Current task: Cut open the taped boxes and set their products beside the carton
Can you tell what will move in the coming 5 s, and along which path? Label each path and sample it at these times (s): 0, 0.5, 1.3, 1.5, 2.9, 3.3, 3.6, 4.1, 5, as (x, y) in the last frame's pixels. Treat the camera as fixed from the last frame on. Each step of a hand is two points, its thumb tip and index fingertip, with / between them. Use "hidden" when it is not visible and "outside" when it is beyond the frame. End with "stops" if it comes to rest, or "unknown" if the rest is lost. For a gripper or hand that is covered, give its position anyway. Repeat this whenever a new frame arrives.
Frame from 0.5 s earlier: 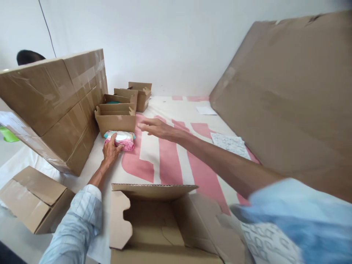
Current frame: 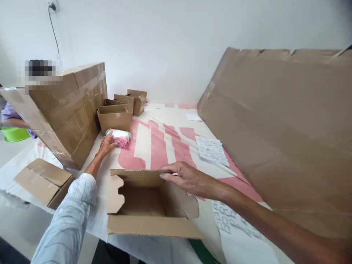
open cardboard box with notched flaps: (150, 202) (112, 155) (108, 139) stops
pink and white soft packet: (119, 138) (123, 139) (131, 142) stops
left hand: (118, 141)/(113, 131) (103, 185)/(104, 184) (114, 152)/(110, 156) (115, 149)/(111, 153) (144, 215)/(147, 206) (147, 220)/(149, 213) (144, 227)/(148, 221) (143, 225)/(147, 221) (141, 240)/(147, 235)
right hand: (159, 176)/(163, 185) (121, 138)/(130, 141) (190, 217)/(187, 207) (200, 247)/(198, 232) (224, 258)/(227, 242) outside/(255, 259) outside/(215, 252) outside unknown

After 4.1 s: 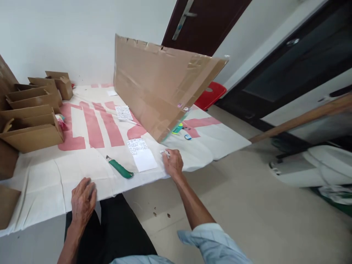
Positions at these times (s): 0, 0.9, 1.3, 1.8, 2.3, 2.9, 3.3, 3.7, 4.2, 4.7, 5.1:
green utility knife: (119, 168) (119, 168) (119, 168) (118, 173) (118, 178) (119, 172) (119, 173) (119, 175) (128, 183) (128, 184) (120, 185)
small taped cardboard box: (7, 207) (7, 207) (7, 207) (7, 207) (7, 207) outside (71, 184) (81, 182) (102, 177) (101, 176) (95, 174)
left hand: (92, 189)/(94, 185) (94, 200)/(97, 194) (90, 194)/(93, 188) (93, 197)/(96, 191) (50, 214)/(48, 205) outside (43, 218)/(32, 187) (57, 218)/(51, 183) (73, 226)/(55, 186) (78, 223)/(58, 188) (74, 218)/(52, 188)

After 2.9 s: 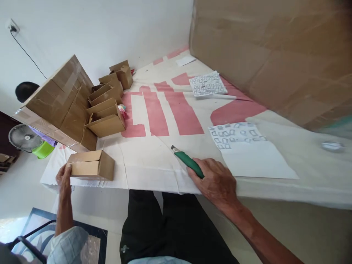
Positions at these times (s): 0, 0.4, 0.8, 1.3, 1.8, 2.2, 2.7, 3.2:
green utility knife: (188, 162) (188, 164) (189, 166) (206, 179) (204, 179) (189, 177) (179, 184) (165, 195)
small taped cardboard box: (91, 165) (132, 163) (140, 164) (161, 165) (158, 164) (151, 160) (142, 164) (145, 167)
small white sticker label: hidden hidden hidden (123, 176) (125, 173) (122, 171) (124, 172) (127, 168)
left hand: (72, 164)/(71, 165) (112, 181)/(105, 159) (122, 185)/(117, 158) (133, 196)/(119, 162) (137, 195)/(121, 164) (134, 191)/(117, 162) (142, 193)/(120, 161) (146, 194)/(122, 161)
right hand: (190, 166)/(191, 161) (191, 168)/(192, 163) (191, 171)/(193, 164) (197, 175)/(201, 174) (192, 175)/(201, 174) (191, 170)/(194, 165) (122, 170)/(122, 170) (129, 165)/(130, 168)

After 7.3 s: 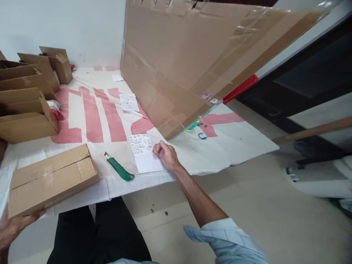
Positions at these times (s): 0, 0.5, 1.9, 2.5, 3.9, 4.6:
small white sticker label: (154, 150) (154, 147) (152, 146) (148, 144) (153, 139) (152, 137)
right hand: (160, 140)/(159, 152) (154, 148)/(154, 150) (153, 147)/(153, 150) (149, 146)/(148, 149) (153, 139)/(153, 140) (152, 135)/(152, 136)

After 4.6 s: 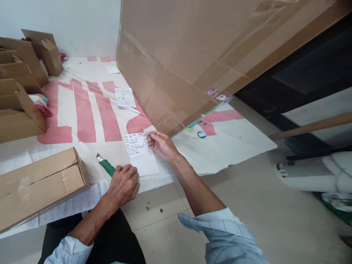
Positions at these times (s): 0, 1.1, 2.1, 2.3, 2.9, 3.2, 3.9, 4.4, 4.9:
small white sticker label: (147, 137) (139, 161) (140, 138) (140, 138) (140, 139) (140, 140) (144, 139) (140, 143) (145, 136)
left hand: (138, 184)/(137, 182) (135, 163)/(136, 169) (138, 179)/(138, 183) (139, 179)/(138, 184) (139, 178)/(138, 183) (139, 179)/(138, 183) (136, 185)/(135, 189) stops
right hand: (147, 135)/(147, 136) (140, 161)/(143, 165) (141, 139)/(141, 143) (141, 141)/(141, 143) (141, 140)/(140, 142) (141, 140)/(141, 143) (145, 140)/(142, 143) (142, 146)/(139, 148) (145, 138)/(142, 139)

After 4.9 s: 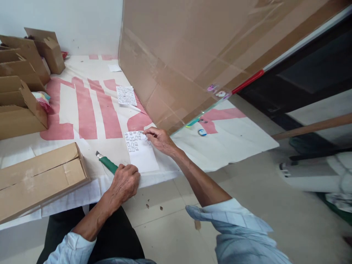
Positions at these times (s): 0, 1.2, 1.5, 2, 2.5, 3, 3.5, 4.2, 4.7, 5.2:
small white sticker label: (146, 133) (140, 150) (139, 150) (136, 152) (136, 152) (136, 155) (135, 157) (137, 159) (135, 158) (137, 161)
right hand: (145, 135)/(143, 136) (141, 146)/(136, 147) (140, 147)/(137, 148) (142, 148)/(138, 151) (140, 151)/(138, 153) (138, 154)/(139, 153) (137, 158)/(137, 156) (139, 158)/(141, 160) (144, 141)/(143, 142) (149, 134)/(148, 136)

